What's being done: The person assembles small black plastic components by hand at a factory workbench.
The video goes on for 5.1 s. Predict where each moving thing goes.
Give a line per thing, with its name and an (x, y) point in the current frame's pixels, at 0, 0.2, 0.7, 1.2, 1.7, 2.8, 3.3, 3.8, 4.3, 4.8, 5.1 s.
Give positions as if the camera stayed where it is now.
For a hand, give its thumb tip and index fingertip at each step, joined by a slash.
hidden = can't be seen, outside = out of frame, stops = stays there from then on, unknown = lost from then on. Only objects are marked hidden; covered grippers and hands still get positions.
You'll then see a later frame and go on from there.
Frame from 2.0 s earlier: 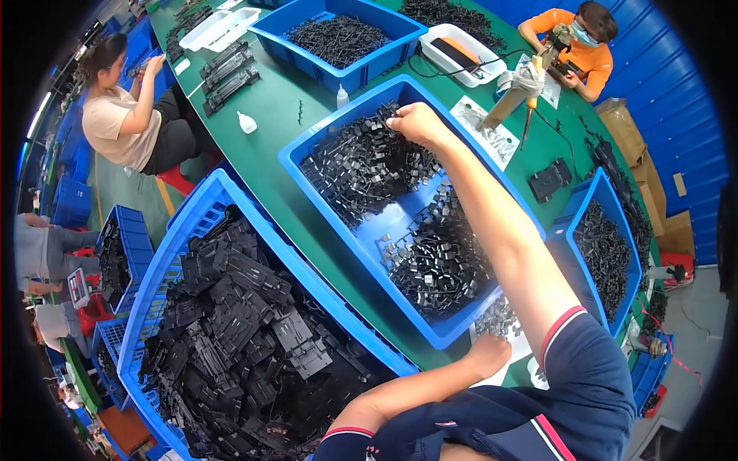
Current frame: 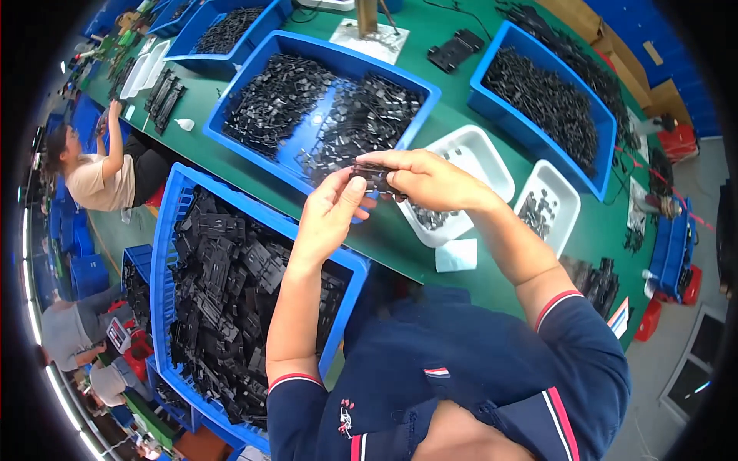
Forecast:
black plastic sprue with square tabs: (374, 177) (401, 202) (443, 218) (473, 283) (540, 320) (480, 230) (480, 277) (542, 241) (493, 202) (502, 211) (517, 214)
left hand: (359, 181)/(359, 171) (391, 196)/(399, 195) (451, 224)/(448, 233) (475, 288)/(463, 306) (381, 306)/(367, 343) (482, 238)/(466, 245) (478, 282)/(466, 279) (447, 224)/(442, 219) (484, 211)/(468, 209) (499, 234)/(487, 238) (520, 217)/(509, 223)
right hand: (394, 178)/(363, 163) (425, 209)/(393, 181) (465, 231)/(442, 200) (479, 295)/(481, 293) (545, 304)/(545, 315) (490, 225)/(488, 233) (489, 289)/(494, 291) (544, 225)/(538, 240) (502, 189)/(487, 196) (492, 193)/(496, 218) (523, 158)/(521, 189)

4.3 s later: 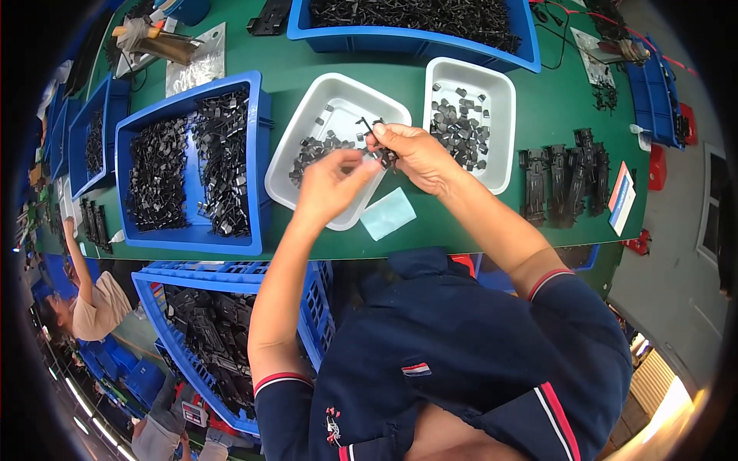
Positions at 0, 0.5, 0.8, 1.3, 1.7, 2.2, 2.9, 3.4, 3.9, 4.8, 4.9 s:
black plastic sprue with square tabs: (379, 145) (389, 154) (396, 159) (383, 109) (368, 138) (403, 81) (337, 108) (203, 126) hidden hidden hidden
left hand: (371, 164)/(359, 166) (399, 183)/(392, 191) (396, 165)/(386, 179) (345, 171)/(331, 178) (359, 146)/(356, 160) (446, 203)/(428, 218) (346, 180)/(340, 181) (354, 193)/(349, 196) (358, 196)/(360, 194) (369, 198)/(369, 199) (367, 198)/(369, 200)
right hand: (379, 127)/(369, 143) (360, 144)/(385, 168) (373, 81)/(389, 122) (382, 47)/(392, 80) (349, 73)/(361, 106) (429, 45)/(410, 64) (333, 69)/(317, 96) (193, 124)/(196, 127) (166, 126)/(165, 124) (156, 124)/(159, 118) (156, 124)/(159, 117)

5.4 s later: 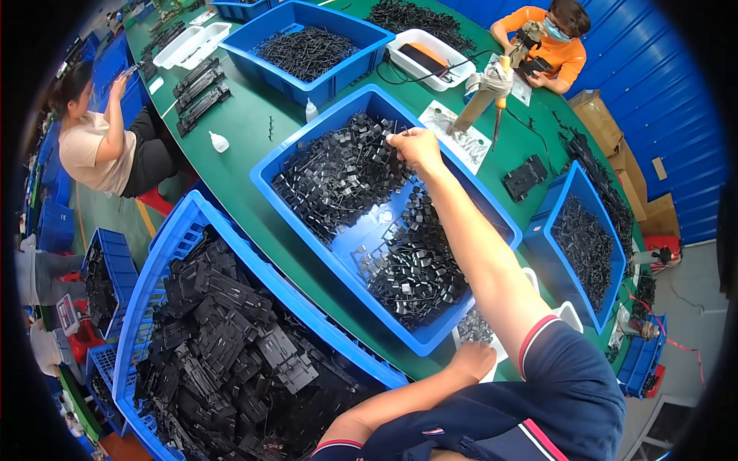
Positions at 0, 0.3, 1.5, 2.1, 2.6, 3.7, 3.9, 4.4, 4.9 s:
black plastic sprue with square tabs: (394, 138) (411, 162) (493, 341) (501, 363) (501, 388) (562, 351) (546, 327) (533, 352) (570, 327)
left hand: (488, 358)/(483, 360) (493, 370)/(489, 359) (486, 329)/(490, 323) (499, 356)/(497, 351) (496, 395)/(485, 395) (491, 412)/(485, 419) (511, 348)/(507, 351) (531, 360)/(521, 363) (541, 398)/(532, 401)
right hand: (390, 142)/(399, 144) (409, 155)/(411, 155) (507, 337)/(503, 328) (511, 366)/(505, 344) (497, 407)/(498, 388) (559, 350)/(557, 348) (552, 325)/(531, 328) (541, 339)/(522, 347) (586, 291)/(581, 320)

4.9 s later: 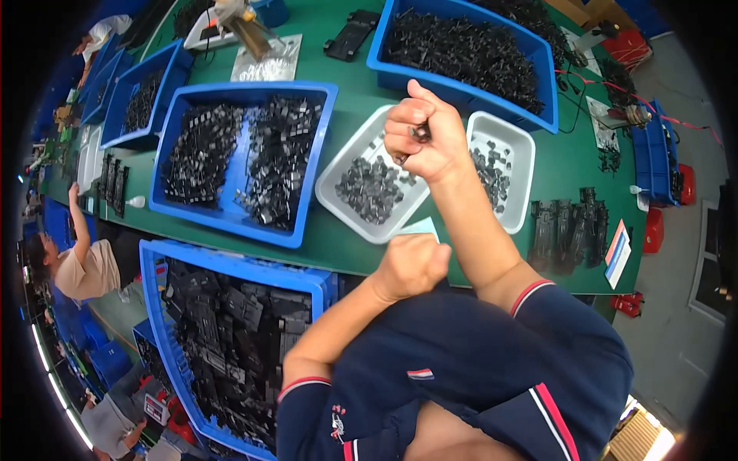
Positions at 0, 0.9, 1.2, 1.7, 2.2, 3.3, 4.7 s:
black plastic sprue with square tabs: (417, 135) (428, 117) (403, 134) (248, 94) hidden hidden hidden
black plastic sprue with square tabs: hidden hidden hidden hidden hidden (192, 149) (196, 132)
left hand: (434, 239)/(425, 247) (415, 201)/(410, 207) (385, 191)/(378, 194) (388, 196)/(385, 195) (402, 186)/(403, 182) (409, 188)/(414, 182) (398, 181)/(396, 166)
right hand: (408, 85)/(425, 118) (431, 78)/(432, 99) (402, 102)/(391, 111) (233, 110)/(241, 111) (208, 125)/(210, 119) (190, 151)/(194, 149) (191, 139)/(194, 132)

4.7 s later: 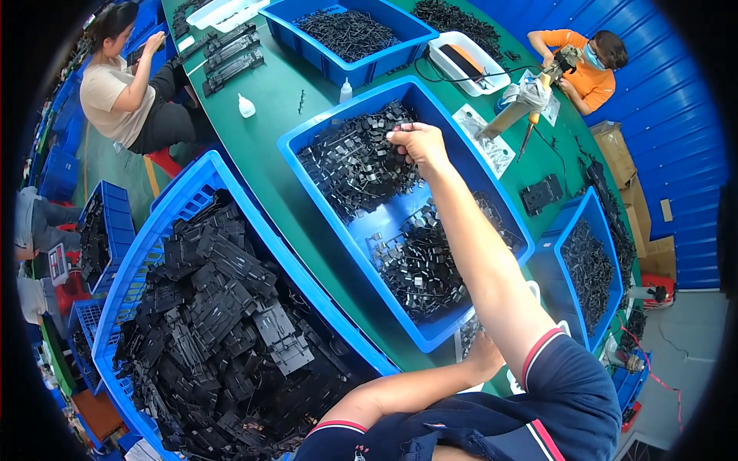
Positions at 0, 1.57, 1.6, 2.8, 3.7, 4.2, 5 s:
black plastic sprue with square tabs: (399, 136) (350, 140) (351, 139) (499, 370) (486, 425) outside (526, 351)
left hand: (513, 345)/(519, 333) (516, 349)/(522, 329) (515, 349)/(522, 328) (492, 381)/(479, 365) (485, 431)/(466, 438) outside (494, 331)/(488, 322)
right hand: (387, 135)/(395, 132) (341, 141)/(348, 142) (342, 139)/(349, 140) (496, 369)/(493, 362) (487, 441)/(484, 421) outside (530, 344)/(522, 353)

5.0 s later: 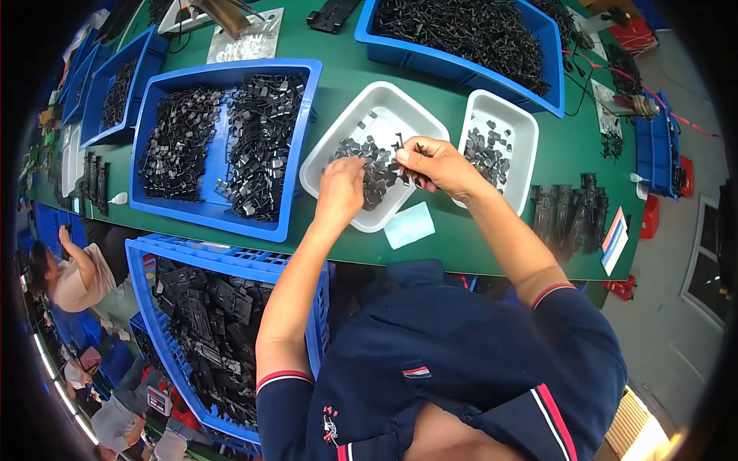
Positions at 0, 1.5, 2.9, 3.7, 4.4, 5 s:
black plastic sprue with square tabs: (406, 163) (354, 147) (391, 127) (367, 125) (133, 88) hidden
left hand: (366, 166)/(363, 160) (303, 151)/(334, 184) (393, 154)/(389, 167) (382, 176)/(377, 180) (398, 177)/(398, 177) (409, 171)/(413, 170)
right hand: (400, 154)/(406, 168) (379, 108)/(382, 131) (389, 98)/(389, 123) (359, 97)/(350, 110) (112, 68)/(124, 82) (177, 121)/(191, 111)

